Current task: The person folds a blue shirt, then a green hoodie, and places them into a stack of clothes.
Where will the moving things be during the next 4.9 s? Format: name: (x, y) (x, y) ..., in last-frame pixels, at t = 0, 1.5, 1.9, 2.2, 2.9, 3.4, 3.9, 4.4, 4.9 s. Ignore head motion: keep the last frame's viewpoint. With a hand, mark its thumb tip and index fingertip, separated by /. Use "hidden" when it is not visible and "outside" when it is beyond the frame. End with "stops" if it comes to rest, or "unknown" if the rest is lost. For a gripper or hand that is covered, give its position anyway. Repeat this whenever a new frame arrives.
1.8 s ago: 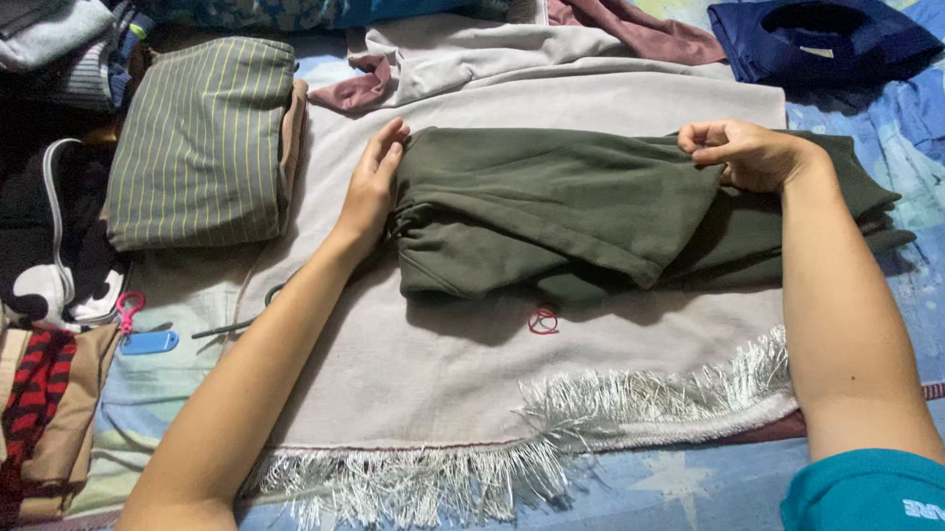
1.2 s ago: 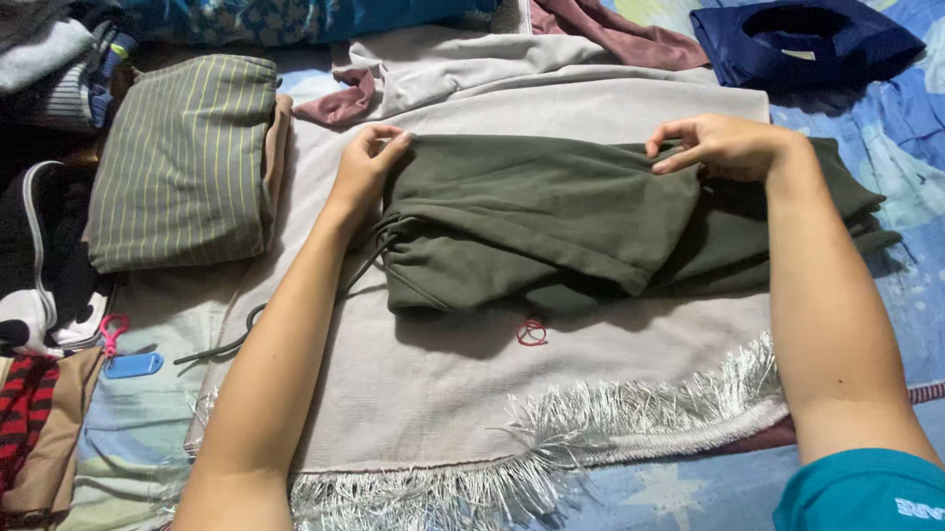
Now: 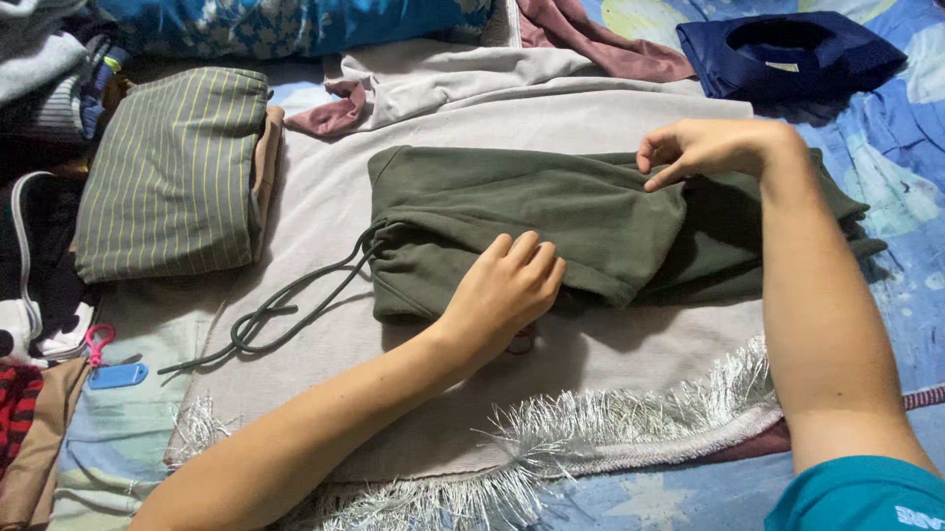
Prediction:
olive green drawstring garment: (602, 232) (622, 235) (611, 235) (599, 229) (607, 220) (613, 228) (613, 237) (608, 219) (608, 191)
left hand: (533, 289)/(538, 269) (491, 288)/(488, 214) (409, 275)/(378, 212) (295, 206)/(280, 222) (498, 188)/(499, 174) (513, 238)/(518, 195) (402, 179)/(378, 195) (419, 188)/(396, 139) (447, 106)/(442, 94)
right hand: (649, 194)/(647, 183) (525, 190)/(527, 154) (435, 261)/(413, 209) (439, 273)/(410, 216) (499, 146)/(465, 164) (622, 164)/(616, 177) (645, 155)/(649, 167) (699, 172)/(711, 155) (683, 168)/(691, 168)

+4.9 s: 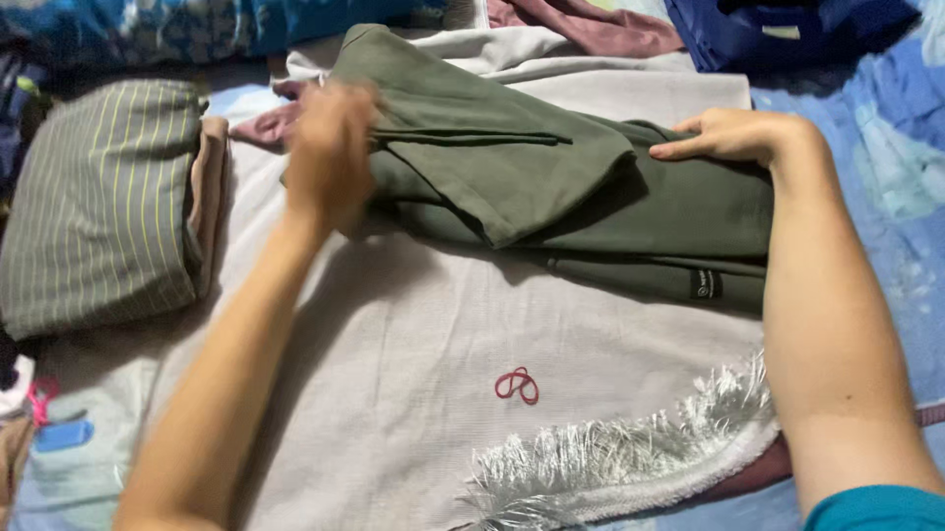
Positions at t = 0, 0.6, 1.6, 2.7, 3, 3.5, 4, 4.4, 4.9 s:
olive green drawstring garment: (569, 192) (563, 185) (428, 356) (413, 424) (398, 423) (412, 341) (393, 347) (394, 360) (373, 400)
left hand: (372, 121)/(365, 108) (508, 248)/(511, 204) (351, 360)/(387, 308) outside outside (365, 449)/(384, 480) (374, 519)/(356, 373) outside/(397, 428) outside
right hand: (652, 154)/(663, 150) (652, 155)/(660, 149) (649, 456)/(631, 437) outside (634, 469)/(504, 528) (555, 393)/(508, 342) (508, 325)/(491, 339) (538, 421)/(522, 370) outside/(583, 520)

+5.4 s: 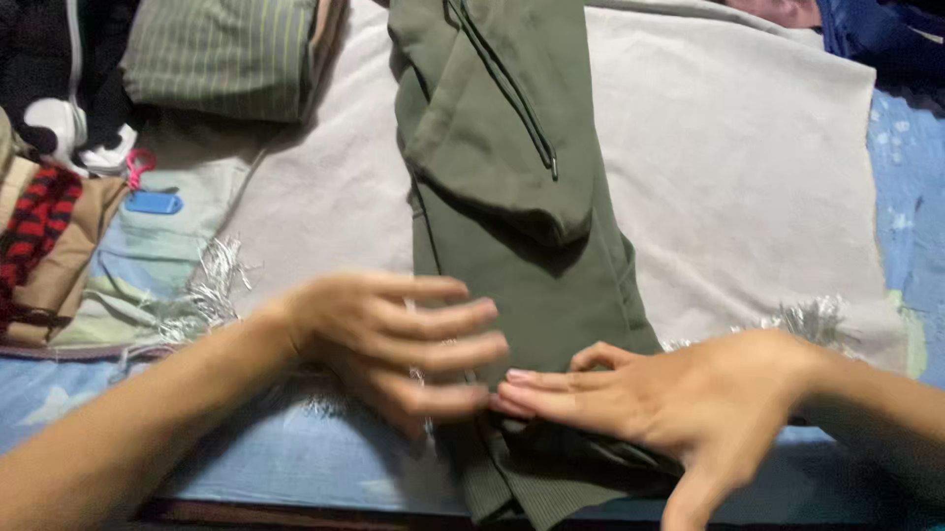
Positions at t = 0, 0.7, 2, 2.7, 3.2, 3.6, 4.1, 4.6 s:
olive green drawstring garment: (517, 236) (516, 239) (523, 186) (526, 187) (528, 185) (527, 177) (522, 161) (518, 184)
left hand: (441, 426)/(480, 404) (484, 444)/(548, 416) (462, 251)/(459, 267) (448, 324)/(502, 240) (470, 317)/(506, 241) (456, 294)/(490, 247) (444, 273)/(451, 264) (426, 227)/(439, 259)
right hand: outside/(522, 395) (597, 326)/(550, 314) (583, 229)/(561, 236) (636, 279)/(578, 222) (677, 302)/(570, 245) (645, 334)/(578, 225) (610, 309)/(593, 251) (628, 272)/(598, 221)

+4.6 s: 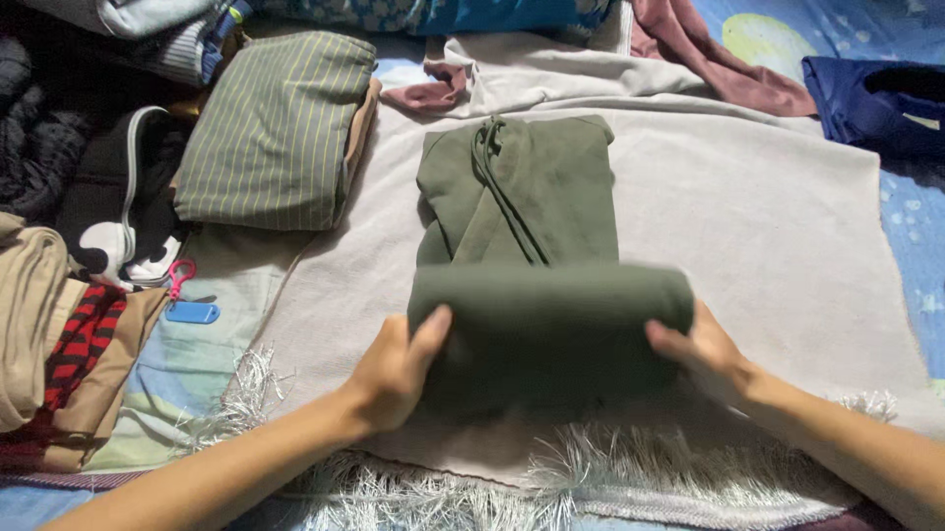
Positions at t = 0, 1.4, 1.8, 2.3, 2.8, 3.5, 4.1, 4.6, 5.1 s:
olive green drawstring garment: (534, 273) (525, 262) (519, 224) (514, 161) (502, 149) (517, 176) (528, 163) (513, 168) (510, 189)
left hand: (447, 320)/(458, 346) (439, 323)/(454, 248) (429, 263)/(430, 252) (440, 136)/(465, 161) (446, 112)/(437, 95) (498, 82)/(484, 95) (488, 58)/(456, 62) (471, 93)/(460, 110) (380, 77)/(433, 62)
right hand: (650, 360)/(613, 302) (600, 301)/(589, 255) (587, 283)/(578, 226) (576, 108)/(566, 97) (475, 88)/(512, 98) (499, 96)/(508, 115) (523, 76)/(523, 101) (520, 99)/(524, 123) (502, 125)/(509, 133)

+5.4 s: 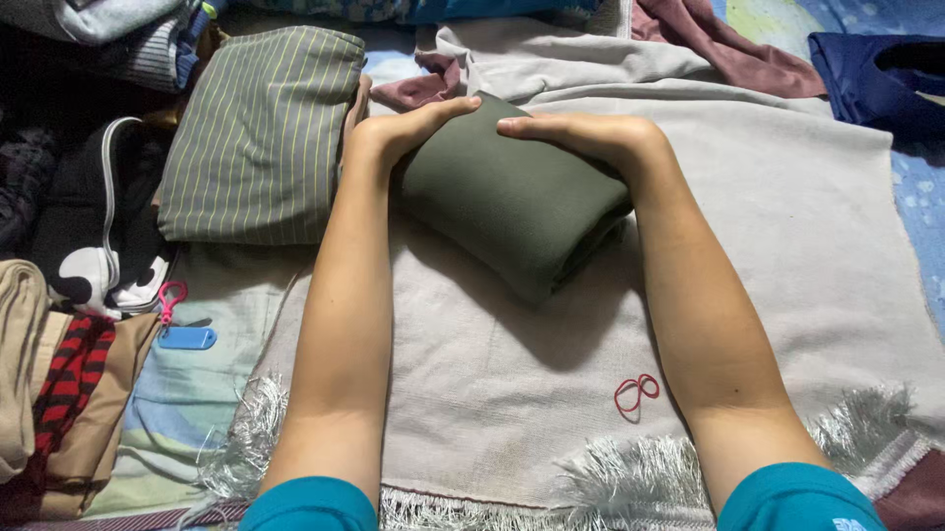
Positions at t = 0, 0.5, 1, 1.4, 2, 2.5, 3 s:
olive green drawstring garment: (512, 196) (516, 202) (518, 195) (509, 194) (520, 188) (522, 124) (526, 117)
left hand: (371, 63)/(445, 83) (556, 77)/(532, 84) (470, 49)/(483, 67) (476, 101)/(464, 107) (447, 38)/(457, 78) (513, 105)/(461, 72) (490, 121)/(466, 96)
right hand: (502, 127)/(512, 137) (528, 124)/(520, 133) (512, 130)/(528, 123) (514, 127)/(520, 112) (545, 135)/(515, 100) (565, 90)/(575, 74) (569, 91)/(592, 81)

